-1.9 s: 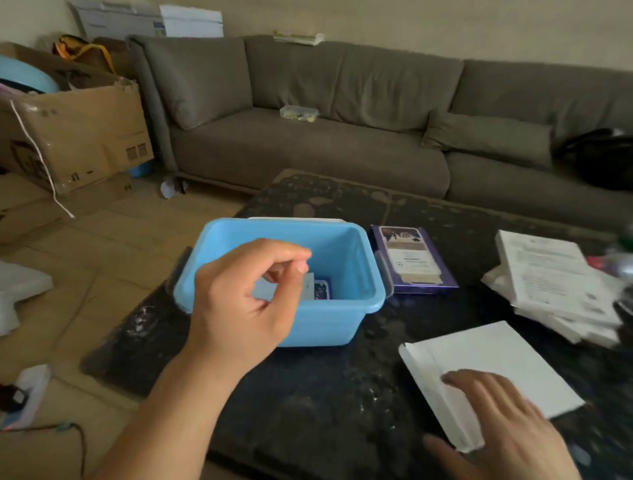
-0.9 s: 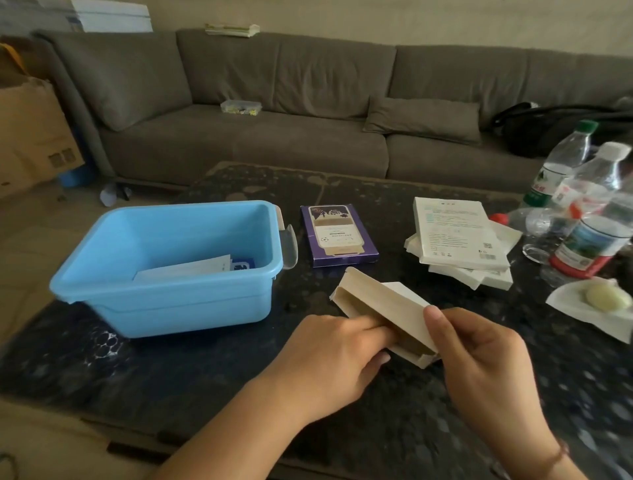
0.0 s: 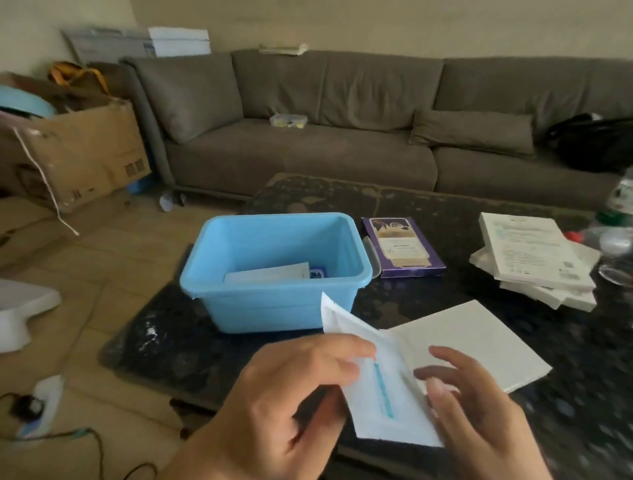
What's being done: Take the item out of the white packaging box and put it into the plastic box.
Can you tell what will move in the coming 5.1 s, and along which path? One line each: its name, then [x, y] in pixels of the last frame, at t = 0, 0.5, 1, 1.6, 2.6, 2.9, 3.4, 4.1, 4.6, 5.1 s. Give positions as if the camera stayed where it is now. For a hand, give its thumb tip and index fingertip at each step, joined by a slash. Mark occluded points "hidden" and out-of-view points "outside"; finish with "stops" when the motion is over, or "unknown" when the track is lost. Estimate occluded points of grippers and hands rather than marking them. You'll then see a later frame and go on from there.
white packaging box: [467, 348] [467, 348] [467, 348] [467, 348] [478, 345] [480, 347] [478, 347] [499, 366] [499, 372] [504, 371]
white sachet with teal label: [381, 381] [315, 226] [269, 271] stops
left hand: [342, 377]/[350, 369] [180, 227]/[188, 208] [154, 226]/[155, 209] [181, 222]/[186, 209] [496, 265]/[497, 255] [491, 271]/[483, 269] [469, 279]/[480, 273] [515, 286]/[495, 284] [517, 331]/[508, 296] [502, 325]/[497, 298]
right hand: [431, 364]/[418, 354] [346, 229]/[337, 218] [288, 269]/[284, 269] [302, 245]/[297, 239] [599, 296]/[586, 290] [616, 302]/[590, 294] [576, 308]/[572, 297] [602, 284]/[560, 281] [519, 289]/[513, 297] [532, 279]/[532, 291]

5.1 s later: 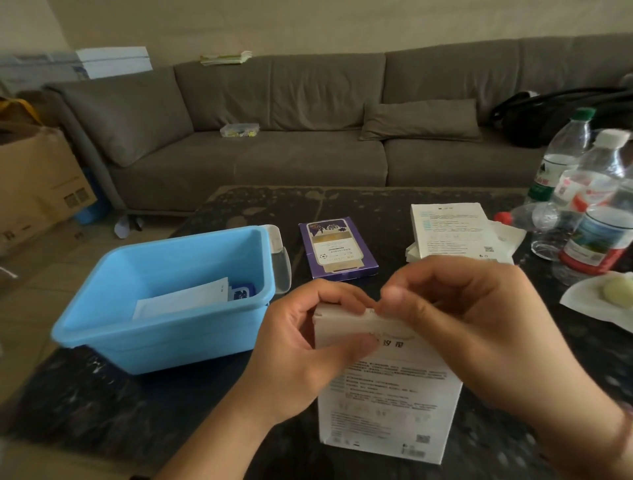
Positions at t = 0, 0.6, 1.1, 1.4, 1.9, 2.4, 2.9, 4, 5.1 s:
white packaging box: [388, 386] [365, 377] [394, 317] [368, 325] [377, 309] stops
white packaging box: [458, 236] [458, 236] [458, 236] [458, 236] [456, 240] [452, 262] [437, 367] [414, 330] [399, 395]
left hand: [376, 338]/[367, 310] [384, 318]/[365, 301] [350, 307]/[347, 272] [385, 348]/[387, 324] [392, 365]/[389, 316] [398, 302]/[394, 304] [359, 285]/[400, 307] [415, 358]/[431, 321] [369, 424]/[412, 365]
right hand: [378, 290]/[381, 302] [362, 382]/[373, 385] [408, 343]/[421, 310] [395, 355]/[378, 336] [457, 292]/[458, 262] [477, 285]/[471, 272] [524, 365]/[537, 344] [426, 410]/[419, 397] [440, 349]/[450, 329]

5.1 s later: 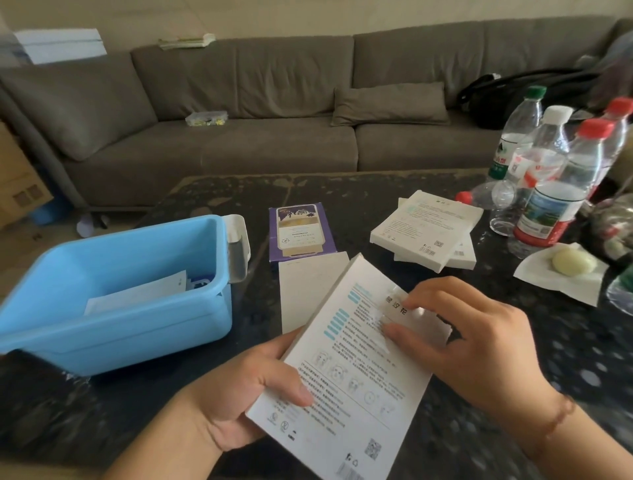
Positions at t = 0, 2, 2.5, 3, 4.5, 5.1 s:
white packaging box: [354, 374] [310, 397] [313, 386] [331, 364] [362, 322] [371, 330]
left hand: [315, 405]/[358, 343] [242, 434]/[272, 353] unknown
right hand: [386, 326]/[400, 306] [398, 368]/[416, 362] [407, 356]/[401, 336] [444, 338]/[411, 328] [343, 348]/[365, 347] [333, 359]/[348, 358]

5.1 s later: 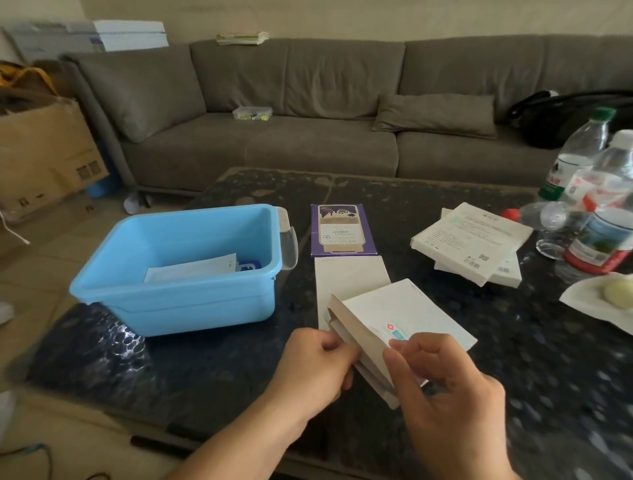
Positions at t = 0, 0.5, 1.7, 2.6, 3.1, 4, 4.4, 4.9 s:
white packaging box: [404, 335] [413, 331] [412, 338] [412, 338] [410, 335] [421, 341] [424, 339] [407, 344]
white sachet with teal label: hidden [290, 364] [219, 280] [187, 275] stops
white sachet with teal label: hidden hidden hidden hidden hidden hidden [327, 347] [234, 284]
left hand: [360, 341]/[362, 371] [228, 335]/[261, 324] [35, 226]/[46, 213] [309, 366]/[317, 370] [362, 346]/[375, 359] [385, 335]/[383, 349] [292, 336]/[319, 315] [177, 267]/[197, 240]
right hand: [383, 352]/[401, 351] [344, 373]/[364, 367] [186, 263]/[190, 261] [340, 442]/[376, 383] [387, 374]/[397, 384] [409, 370]/[419, 384] [399, 372]/[409, 387] [260, 248]/[276, 217]

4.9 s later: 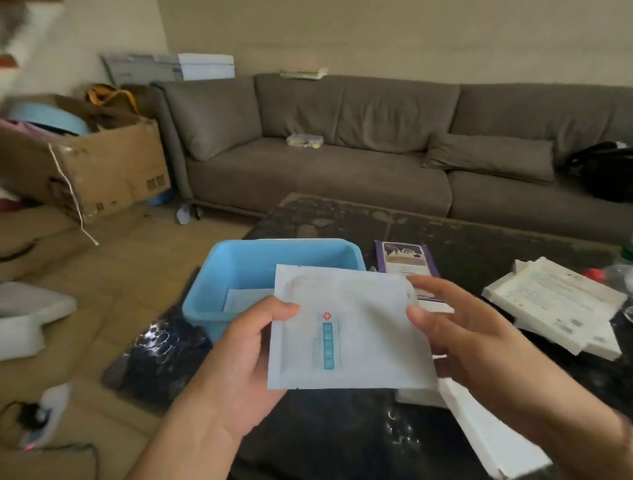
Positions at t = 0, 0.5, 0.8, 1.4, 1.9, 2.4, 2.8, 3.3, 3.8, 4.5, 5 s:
white packaging box: [494, 435] [494, 435] [494, 435] [494, 435] [494, 435] [512, 396] [507, 399] [521, 398] [516, 399] [441, 408] [441, 408]
white sachet with teal label: [349, 330] [298, 285] [283, 304] [279, 301] [256, 290] [256, 290] [256, 290] [256, 290] [256, 290] [256, 290] hidden
white sachet with teal label: hidden hidden hidden hidden hidden hidden hidden [450, 404] [386, 385] [305, 280] [284, 299]
left hand: [310, 311]/[308, 279] [139, 250]/[146, 240] [127, 250]/[139, 237] [153, 251]/[164, 244] [399, 396]/[411, 406] [486, 401]/[499, 424] [463, 413]/[479, 427] [485, 408]/[490, 426] [376, 411]/[391, 365] [151, 263]/[157, 252] [156, 264]/[166, 252]
right hand: [402, 306]/[397, 270] [302, 268]/[311, 249] [276, 297]/[290, 291] [305, 292]/[301, 280] [462, 468]/[506, 449] [529, 434]/[527, 454] [519, 450]/[514, 454] [525, 428]/[527, 447] [490, 463]/[487, 441] [312, 265]/[310, 242] [295, 293]/[303, 294]

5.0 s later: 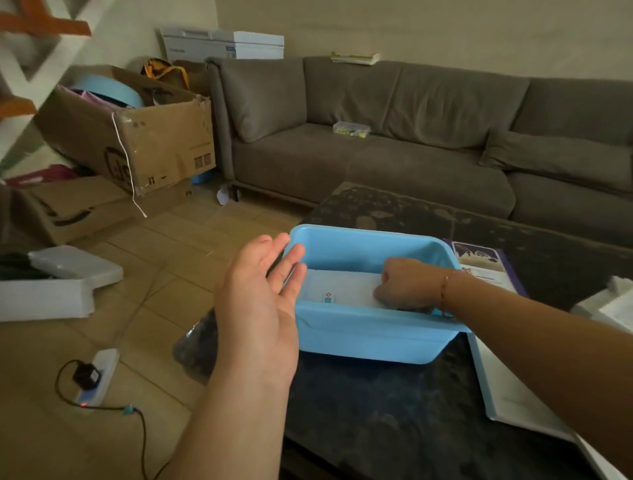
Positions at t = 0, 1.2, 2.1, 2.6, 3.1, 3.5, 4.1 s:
white packaging box: [598, 460] outside outside outside [631, 449] stops
white sachet with teal label: [341, 291] [303, 278] [303, 278] [303, 278] [303, 278] [303, 278] hidden
white sachet with teal label: hidden hidden hidden [563, 450] [492, 314] [363, 281] [345, 289]
left hand: [261, 243]/[272, 231] [610, 439]/[621, 440] outside [528, 443]/[527, 400] [407, 291]/[400, 280] [261, 237]/[263, 225] [264, 234]/[268, 221]
right hand: [376, 288]/[382, 290] outside outside outside [529, 304]/[515, 269] [380, 273]/[382, 266] [373, 297]/[381, 269]

